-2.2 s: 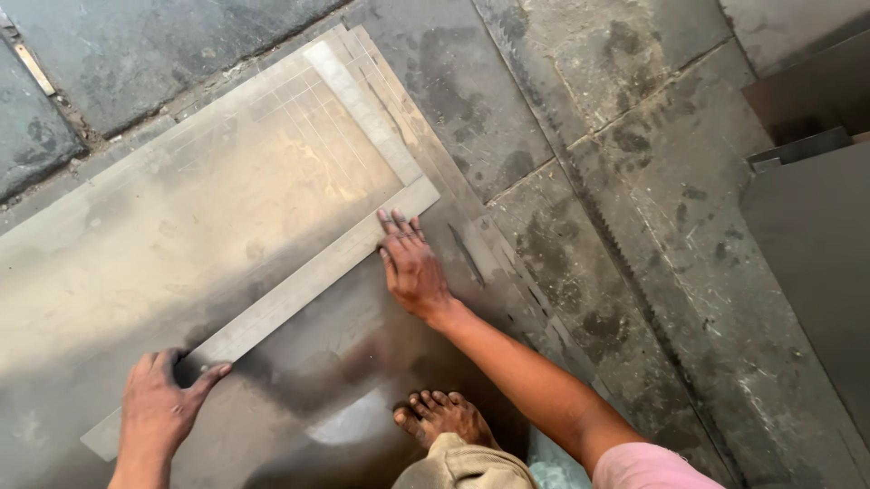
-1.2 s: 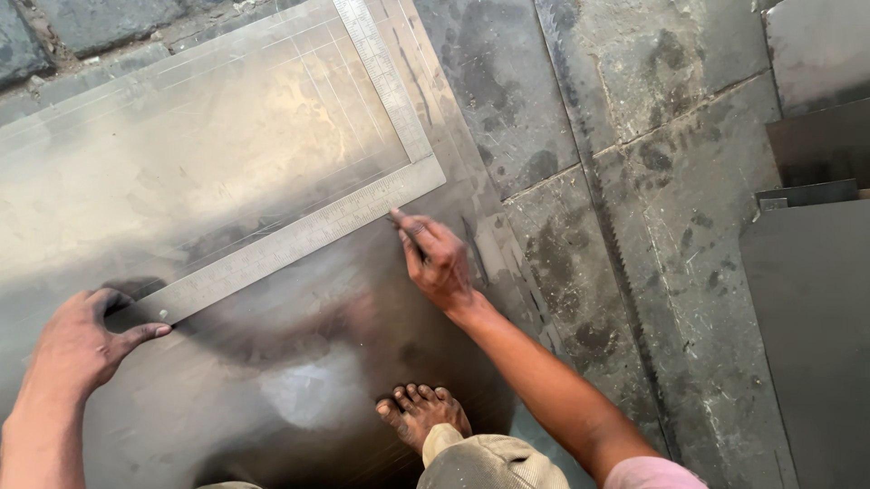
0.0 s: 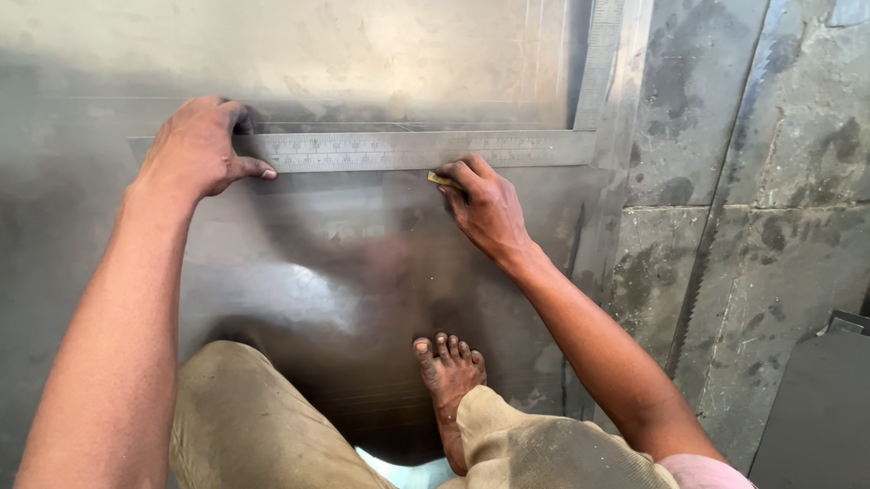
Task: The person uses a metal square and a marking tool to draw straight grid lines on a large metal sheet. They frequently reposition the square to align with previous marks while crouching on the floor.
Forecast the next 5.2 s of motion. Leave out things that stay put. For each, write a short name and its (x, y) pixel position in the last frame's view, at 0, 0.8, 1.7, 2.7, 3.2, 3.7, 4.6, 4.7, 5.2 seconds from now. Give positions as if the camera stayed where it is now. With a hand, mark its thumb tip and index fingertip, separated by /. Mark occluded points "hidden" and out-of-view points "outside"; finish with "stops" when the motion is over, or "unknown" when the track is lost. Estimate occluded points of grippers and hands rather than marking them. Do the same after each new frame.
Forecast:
L-shaped steel square ruler: (424, 149) (433, 148) (434, 153) (267, 171) (285, 174) (285, 158) (263, 152) stops
small yellow marking scriber: (443, 181) hidden hidden (373, 222) (399, 236) (260, 189) (204, 182) (209, 182) (227, 187)
left hand: (269, 177)/(249, 124) (276, 177)/(256, 125) (278, 180)/(254, 126) (127, 240)/(86, 194) (99, 208)/(50, 157) (97, 189)/(54, 144) (104, 190)/(56, 151) stops
right hand: (444, 188)/(442, 172) (450, 247)/(448, 245) (428, 280)/(420, 270) (380, 228)/(384, 225) (404, 245)/(399, 231) (267, 197)/(257, 181) (210, 188)/(206, 181) (219, 187)/(218, 183) (229, 203)/(224, 192)

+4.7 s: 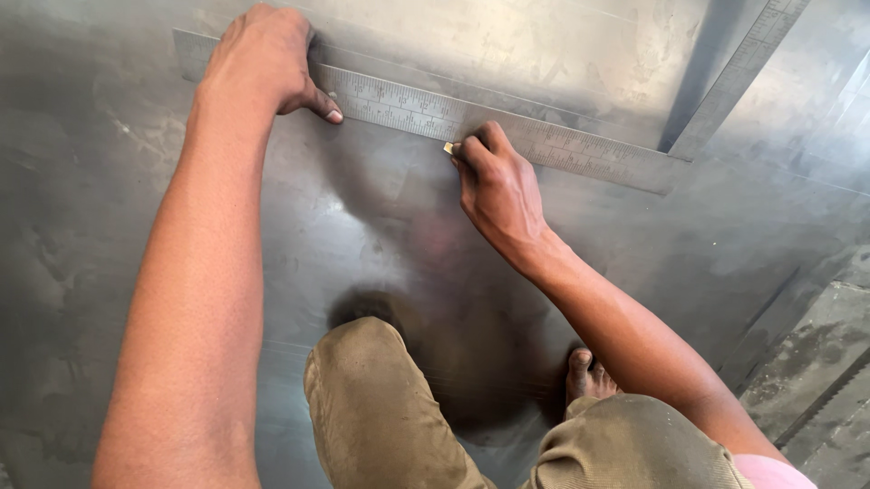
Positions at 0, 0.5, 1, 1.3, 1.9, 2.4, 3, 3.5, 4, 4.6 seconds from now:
small yellow marking scriber: (451, 149) (464, 158) (451, 148) (440, 146) (416, 143) (415, 143) (408, 135) (393, 199) (388, 135) hidden
right hand: (459, 157)/(461, 153) (458, 175)/(461, 163) (457, 158)/(458, 153) (427, 258)/(424, 249) (410, 151)/(414, 135) (410, 148)/(413, 134) (411, 145)/(417, 143) (402, 211)/(393, 205) (387, 143)/(391, 131) (393, 227)/(389, 222)

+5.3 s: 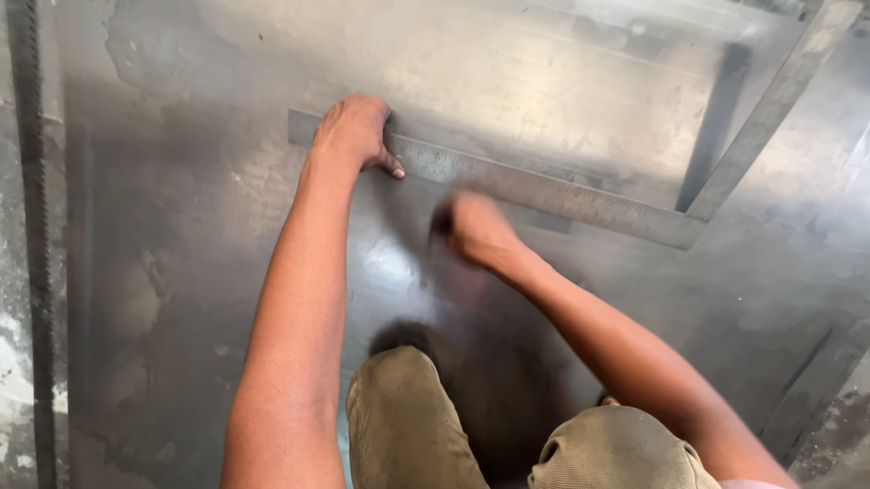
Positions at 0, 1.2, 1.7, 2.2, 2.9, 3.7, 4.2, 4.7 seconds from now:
L-shaped steel square ruler: (536, 190) (510, 215) (496, 216) (580, 357) (602, 367) stops
small yellow marking scriber: hidden hidden (603, 239) (671, 394) (684, 415) (616, 409) stops
left hand: (397, 180)/(378, 132) (373, 197)/(349, 155) (339, 243)/(313, 208) (435, 336)/(419, 302) (456, 344)/(441, 300) (475, 354)/(466, 310) stops
right hand: (440, 253)/(435, 251) (594, 262)/(605, 254) (604, 246)/(612, 238) (675, 397)/(687, 388) (681, 423)/(699, 415) (613, 413)/(620, 404) stops

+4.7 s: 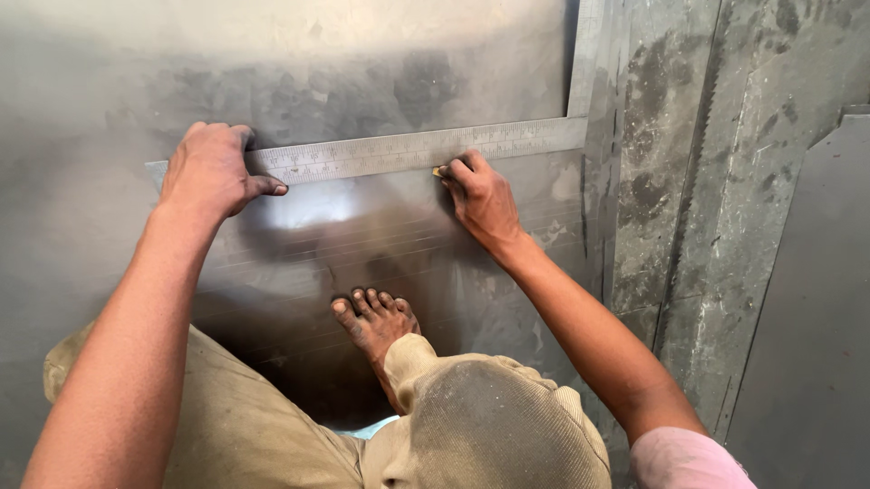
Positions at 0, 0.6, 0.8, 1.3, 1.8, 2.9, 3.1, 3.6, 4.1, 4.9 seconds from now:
L-shaped steel square ruler: (428, 148) (430, 151) (431, 150) (431, 148) (274, 168) (261, 177) (265, 174) (281, 162) (269, 165) (269, 168)
small yellow marking scriber: (443, 173) (445, 193) (451, 176) (442, 172) (414, 205) (391, 213) (392, 209) (206, 215) (241, 204) (239, 202)
left hand: (285, 194)/(252, 145) (284, 192)/(247, 155) (282, 194)/(249, 152) (284, 189)/(250, 151) (91, 219)/(24, 174) (96, 221)/(97, 196) (85, 230)/(54, 184) (88, 221)/(42, 183) (94, 222)/(50, 187) (102, 225)/(58, 187)
right hand: (445, 178)/(448, 174) (451, 206)/(452, 195) (448, 181)/(448, 169) (447, 188)/(447, 181) (415, 211)/(420, 206) (396, 221)/(401, 217) (396, 214)/(401, 208) (219, 222)/(205, 217) (242, 209)/(232, 196) (300, 273)/(298, 270)

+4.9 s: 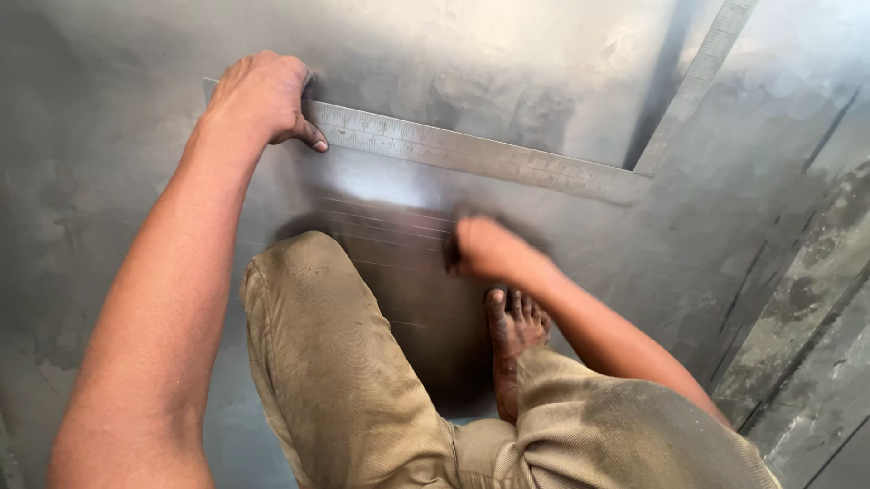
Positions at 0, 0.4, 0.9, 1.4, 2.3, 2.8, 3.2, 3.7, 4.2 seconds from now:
L-shaped steel square ruler: (476, 155) (476, 153) (480, 154) (487, 155) (486, 156) (491, 157) (490, 158) (477, 142) (636, 51)
small yellow marking scriber: (457, 180) (457, 179) (422, 246) (407, 167) (419, 164) (397, 164) (391, 160) hidden hidden
left hand: (322, 155)/(299, 109) (322, 155)/(297, 112) (323, 151)/(305, 102) (322, 153)/(298, 106) (326, 154)/(301, 108) (326, 155)/(301, 108) (326, 155)/(305, 108) (324, 154)/(296, 101) (591, 243)/(545, 224)
right hand: (456, 257)/(454, 253) (455, 184)/(454, 173) (429, 245)/(423, 236) (408, 176)/(406, 163) (417, 173)/(417, 167) (398, 171)/(397, 162) (402, 170)/(399, 164) (455, 247)/(458, 235) (585, 289)/(623, 265)

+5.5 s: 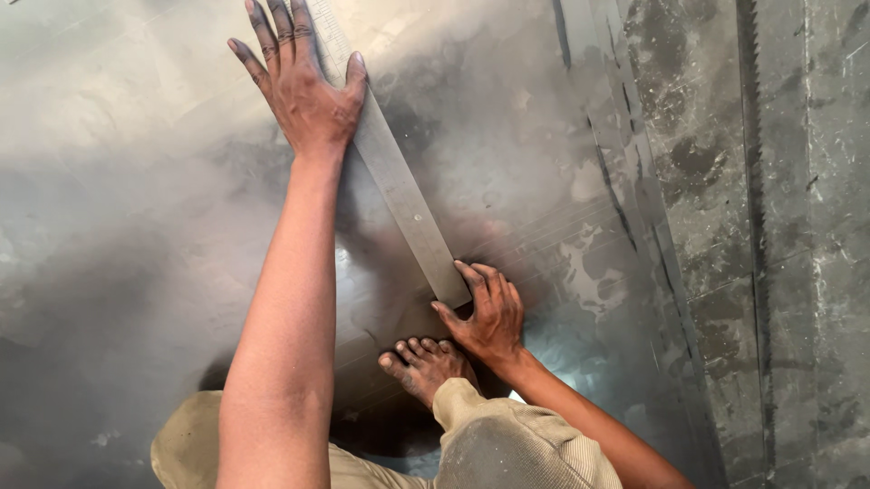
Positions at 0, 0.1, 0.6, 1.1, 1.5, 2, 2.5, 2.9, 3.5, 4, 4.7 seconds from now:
L-shaped steel square ruler: (347, 79) (346, 79) (338, 65) (345, 70) (347, 78) (338, 68) (352, 80) (350, 87) (84, 194) (48, 193) (56, 156)
small yellow marking scriber: hidden hidden hidden hidden hidden (457, 91) (354, 26) (473, 241) (369, 196) (4, 104) hidden
left hand: (361, 59)/outside (363, 60)/outside (364, 56)/outside (379, 87)/(317, 13) (415, 218)/(367, 106) (415, 214)/(368, 104) (414, 209)/(373, 102) (406, 210)/(355, 99) (224, 287)/(132, 202) outside (167, 179)/(56, 143)
right hand: (436, 304)/(461, 261) (437, 302)/(461, 260) (439, 299)/(461, 258) (439, 298)/(461, 257) (467, 287)/(477, 250) (458, 110)/(457, 96) (366, 49)/(343, 15) (494, 264)/(482, 234) (389, 200)/(390, 191) (32, 94)/outside (277, 354)/(297, 322)

